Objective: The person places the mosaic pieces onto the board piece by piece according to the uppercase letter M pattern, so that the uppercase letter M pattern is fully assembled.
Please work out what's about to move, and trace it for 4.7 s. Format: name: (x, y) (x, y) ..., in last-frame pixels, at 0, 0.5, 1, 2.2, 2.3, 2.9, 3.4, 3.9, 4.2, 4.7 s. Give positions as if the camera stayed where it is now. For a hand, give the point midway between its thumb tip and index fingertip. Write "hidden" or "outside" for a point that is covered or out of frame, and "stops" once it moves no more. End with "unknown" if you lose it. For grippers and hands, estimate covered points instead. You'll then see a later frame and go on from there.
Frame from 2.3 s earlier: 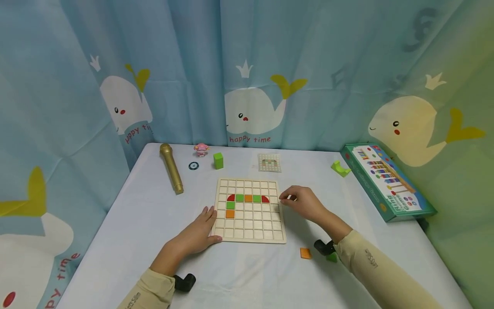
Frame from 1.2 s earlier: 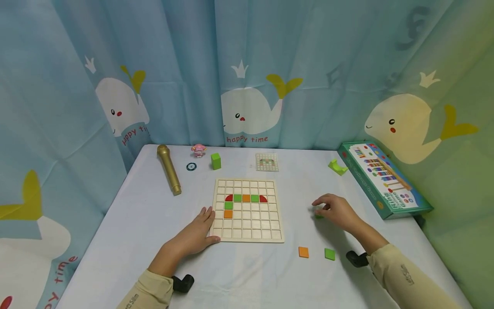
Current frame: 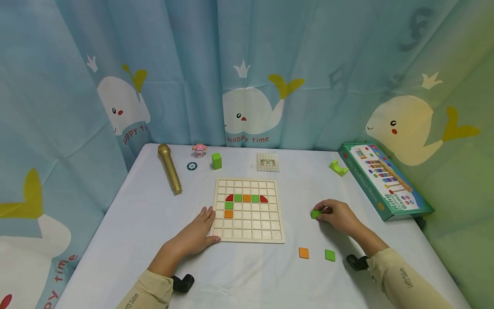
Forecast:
green square mosaic tile: (316, 214) (307, 210) (301, 207) (278, 204) (276, 204) (266, 203) (258, 203) (252, 204) (249, 205) (247, 206)
right hand: (325, 215) (318, 208) (311, 205) (289, 202) (287, 202) (276, 202) (268, 201) (262, 202) (259, 203) (256, 204)

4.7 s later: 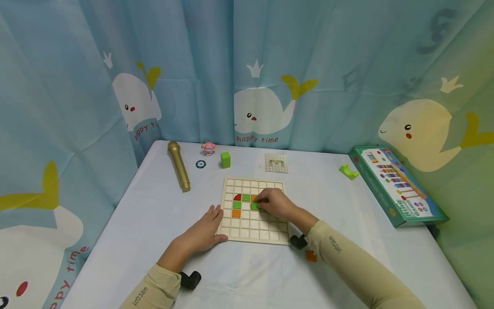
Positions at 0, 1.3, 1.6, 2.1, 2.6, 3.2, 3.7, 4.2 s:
green square mosaic tile: (338, 259) (338, 259) (338, 259) (338, 259) (338, 259) (338, 259) (336, 258) (326, 246)
right hand: (264, 205) (290, 209) (304, 216) (332, 234) (344, 255) (344, 261) (343, 257) (335, 243)

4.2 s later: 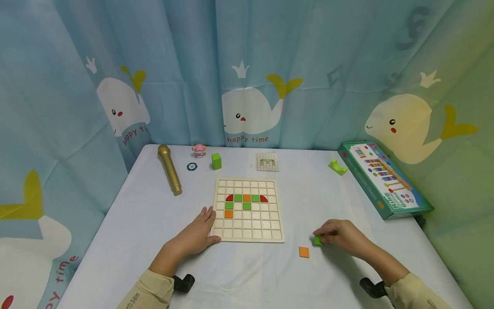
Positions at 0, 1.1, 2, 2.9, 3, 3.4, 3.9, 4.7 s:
green square mosaic tile: (317, 241) (289, 219) (270, 208) (264, 206) stops
right hand: (326, 238) (300, 216) (280, 206) (273, 204) (273, 204) (273, 205) (281, 208) (308, 237)

